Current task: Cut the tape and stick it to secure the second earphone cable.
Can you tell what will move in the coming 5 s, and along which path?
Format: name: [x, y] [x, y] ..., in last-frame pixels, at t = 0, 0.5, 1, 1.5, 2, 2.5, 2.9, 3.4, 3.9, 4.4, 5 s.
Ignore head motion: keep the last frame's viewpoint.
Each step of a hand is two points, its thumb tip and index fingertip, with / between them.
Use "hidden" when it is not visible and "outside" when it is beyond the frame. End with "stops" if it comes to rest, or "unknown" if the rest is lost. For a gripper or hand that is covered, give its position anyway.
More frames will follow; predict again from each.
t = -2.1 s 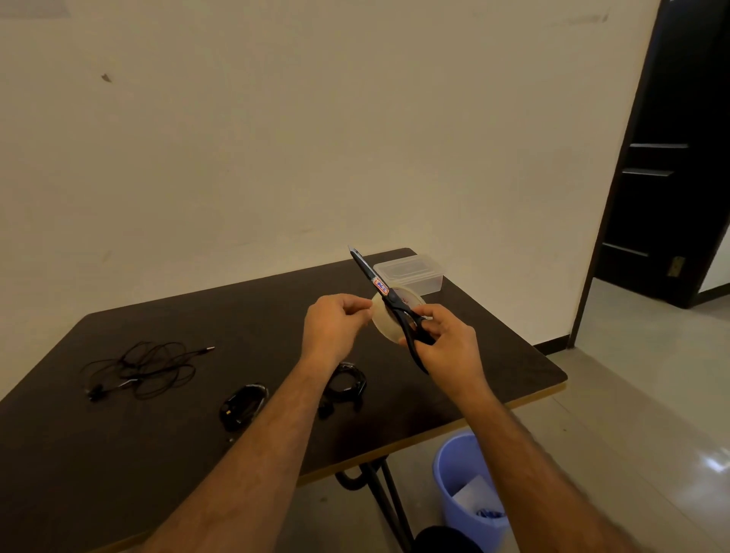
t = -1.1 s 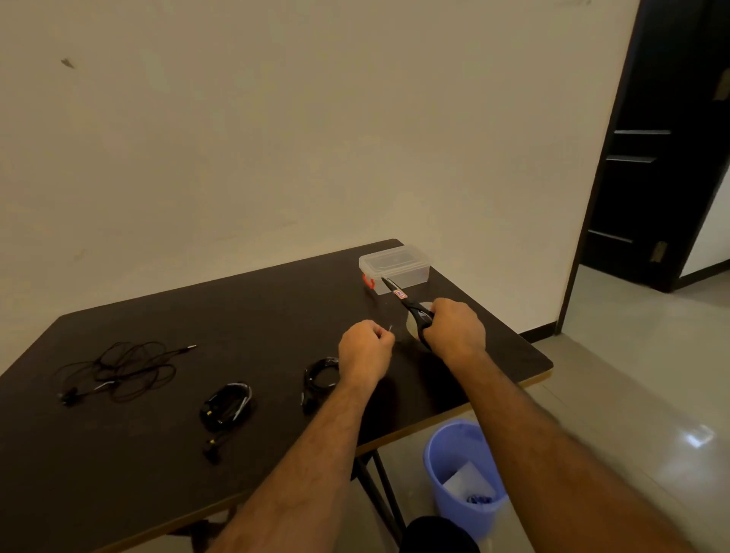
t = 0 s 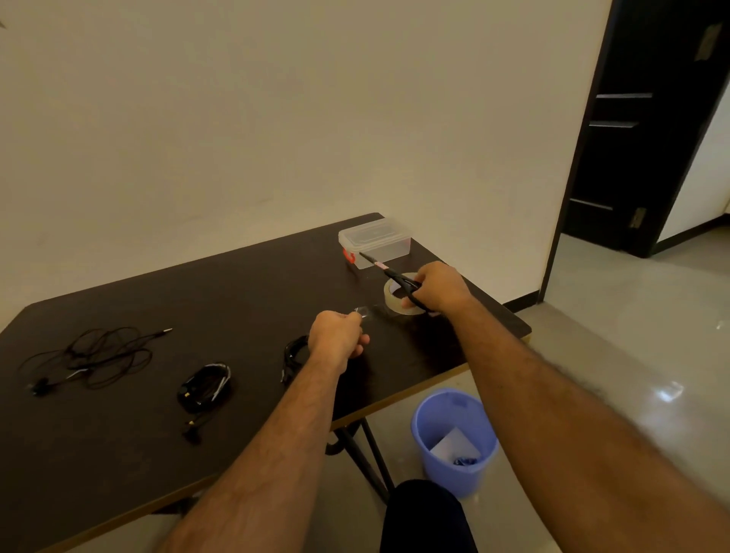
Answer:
black-handled scissors: [401, 282] [427, 316] [416, 346] [406, 332] [408, 329] [417, 326] [416, 319] [420, 310] [421, 306] stops
piece of clear tape: hidden [375, 315] [376, 313] [374, 313] [369, 311] [367, 306] [366, 305] [366, 303] [393, 298] stops
left hand: [355, 314]/[359, 320] [363, 322]/[369, 325] [368, 321]/[375, 322] [367, 322]/[376, 325] [366, 316]/[371, 321] [360, 317]/[363, 318] [359, 314]/[359, 315] [366, 308]/[367, 306] [400, 301]/[403, 297] [400, 301]/[402, 296] [390, 308]/[392, 304]
right hand: [401, 302]/[412, 292] [434, 308]/[425, 339] [429, 325]/[412, 380] [414, 317]/[398, 363] [409, 333]/[412, 357] [416, 342]/[427, 343] [422, 345]/[436, 331] [434, 332]/[441, 319] [442, 320]/[448, 307] [445, 313]/[449, 302] [444, 318]/[450, 301]

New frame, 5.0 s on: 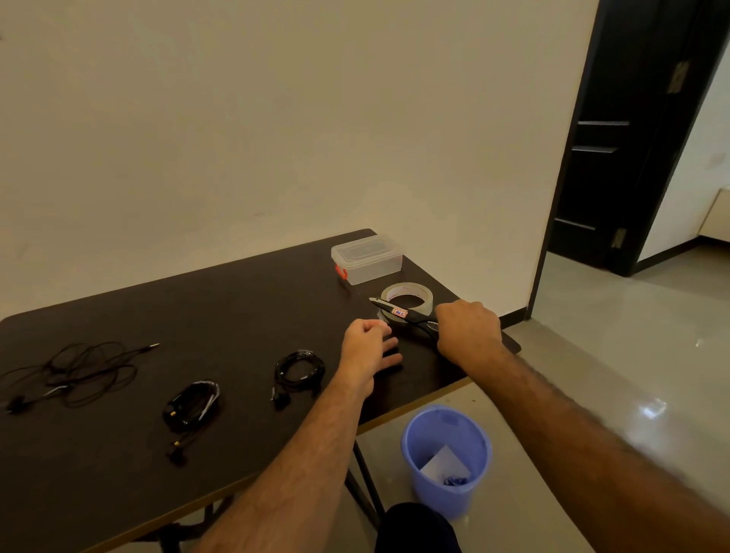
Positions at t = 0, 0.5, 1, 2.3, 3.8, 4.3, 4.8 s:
black-handled scissors: [415, 319] [409, 318] [395, 335] stops
piece of clear tape: [382, 317] [380, 326] [325, 334] [216, 359] [162, 341] [176, 319] [177, 312]
coiled black earphones: [192, 406] [192, 406] [192, 406] [202, 403] [196, 414] [203, 395] [204, 378]
left hand: [383, 325]/[385, 321] [379, 331]/[385, 334] [323, 337]/[327, 343] [183, 398]/[182, 388] [177, 381]/[176, 411] [170, 369]/[187, 372] [169, 351]/[186, 361]
right hand: [437, 335]/[442, 318] [416, 315]/[411, 306] [329, 346]/[316, 334] [220, 349]/[224, 362] [170, 333]/[166, 343] [189, 306]/[176, 315] [177, 301]/[183, 316]

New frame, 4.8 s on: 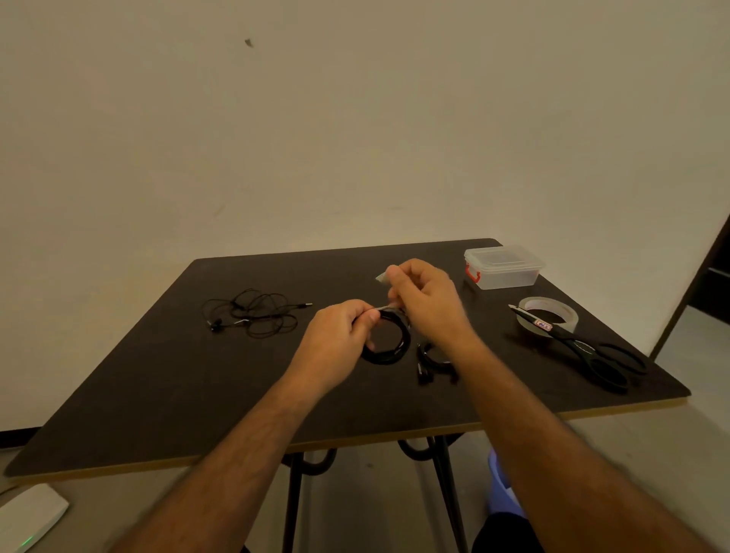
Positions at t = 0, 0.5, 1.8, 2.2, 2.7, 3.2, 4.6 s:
piece of clear tape: [383, 277] [391, 317] hidden hidden [397, 315] [407, 306] [391, 315]
coiled black earphones: [386, 337] [385, 343] [388, 334] [386, 335] [393, 344] [403, 347] [392, 324]
left hand: [376, 308]/[385, 319] [383, 306]/[389, 324] [389, 302]/[390, 320] [384, 300]/[393, 314] [388, 307]/[394, 325] [407, 308]/[410, 325] [385, 301]/[390, 321]
right hand: [388, 268]/[386, 282] [400, 338]/[409, 337] [386, 320]/[387, 311] [383, 319]/[388, 315] [402, 302]/[403, 313] [408, 312]/[411, 316] [401, 311]/[393, 299]

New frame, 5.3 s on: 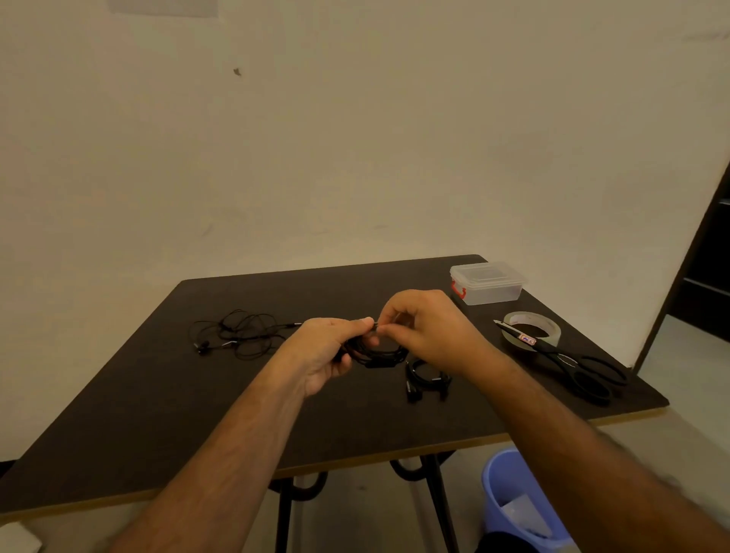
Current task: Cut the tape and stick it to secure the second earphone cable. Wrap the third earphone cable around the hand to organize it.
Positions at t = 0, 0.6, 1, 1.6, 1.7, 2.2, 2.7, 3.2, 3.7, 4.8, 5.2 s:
piece of clear tape: [374, 330] hidden hidden [379, 338] [383, 337] [392, 341] stops
coiled black earphones: [378, 347] [383, 359] [381, 370] [380, 352] [384, 350] stops
long black wired earphones: [242, 333] [242, 333] [242, 333] [242, 333] [242, 333] [242, 326] [231, 332] [289, 319] [325, 357] [331, 331] [331, 337]
left hand: [373, 322]/[376, 332] [382, 334]/[384, 342] [377, 346]/[383, 351] [353, 337]/[356, 330] [349, 337]/[352, 330] [267, 344]/[250, 334] [277, 338]/[276, 343] [278, 264]/[297, 298] [336, 326]/[319, 296] [375, 317]/[329, 346] [324, 331]/[335, 363]
right hand: [376, 326]/[377, 326] [384, 339]/[382, 335] [382, 347]/[378, 347] [384, 335]/[382, 336] [387, 334]/[386, 335] [376, 317]/[374, 318] [303, 347]/[292, 333] [337, 261]/[333, 267] [326, 268]/[327, 266] [348, 340]/[347, 321] [395, 325]/[381, 290]

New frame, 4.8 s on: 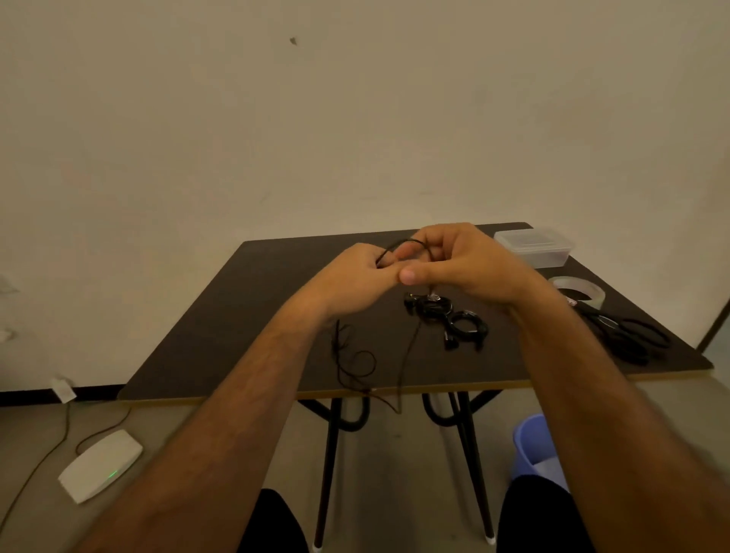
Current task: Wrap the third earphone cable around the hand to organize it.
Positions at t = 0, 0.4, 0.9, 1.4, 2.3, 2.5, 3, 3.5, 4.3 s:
long black wired earphones: [388, 253] [386, 268] [397, 289] [390, 299] [371, 345] [362, 388] [370, 376] [362, 365] [382, 385]
left hand: [420, 260]/[380, 281] [376, 271]/[385, 297] [390, 286]/[401, 317] [392, 290]/[412, 322] [369, 306]/[394, 308] [357, 326]/[379, 330] [372, 355]/[390, 384] [364, 332]/[372, 357] [385, 352]/[400, 398]
right hand: [398, 272]/[395, 262] [436, 272]/[425, 241] [427, 258]/[426, 267] [405, 275]/[403, 281] [375, 394]/[374, 410] [390, 403]/[387, 413] [386, 337]/[380, 336] [364, 389]/[358, 407] [385, 342]/[381, 337]

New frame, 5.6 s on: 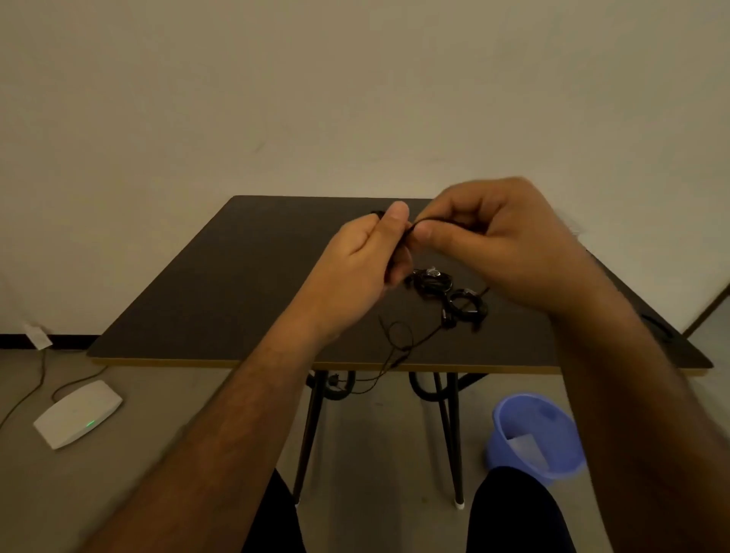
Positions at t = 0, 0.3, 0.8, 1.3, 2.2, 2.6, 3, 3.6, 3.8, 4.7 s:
long black wired earphones: [405, 230] [398, 177] [418, 219] [426, 250] [424, 250] [430, 241] [434, 232] [407, 218] [407, 246] [413, 252]
left hand: [403, 204]/[418, 258] [419, 162]/[414, 222] [426, 162]/[444, 238] [442, 192]/[445, 233] [430, 216]/[433, 270] [439, 191]/[447, 246] [447, 184]/[452, 224] [414, 163]/[437, 204] [415, 191]/[426, 231] [426, 197]/[425, 249]
right hand: [414, 225]/[408, 237] [430, 171]/[433, 176] [432, 174]/[427, 178] [419, 234]/[411, 243] [426, 253]/[425, 250] [436, 202]/[439, 191] [434, 217]/[420, 227] [405, 276]/[393, 283] [412, 275]/[407, 277] [424, 229]/[413, 234]

